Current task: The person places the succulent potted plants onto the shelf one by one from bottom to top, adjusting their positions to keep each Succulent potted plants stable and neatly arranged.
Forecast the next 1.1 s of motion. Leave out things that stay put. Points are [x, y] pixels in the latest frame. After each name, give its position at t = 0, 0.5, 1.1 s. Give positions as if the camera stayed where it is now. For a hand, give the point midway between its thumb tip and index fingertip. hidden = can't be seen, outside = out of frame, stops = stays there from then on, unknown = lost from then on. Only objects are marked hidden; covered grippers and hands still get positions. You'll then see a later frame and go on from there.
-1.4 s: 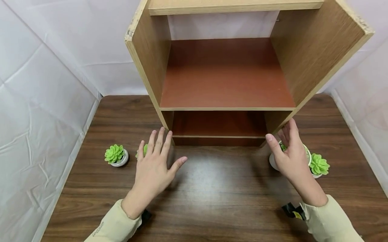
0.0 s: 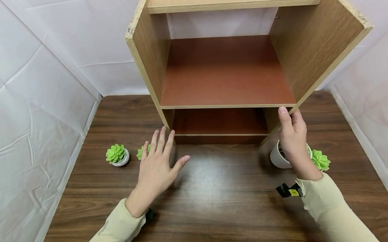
right hand: [280, 104] [285, 99] [284, 90]

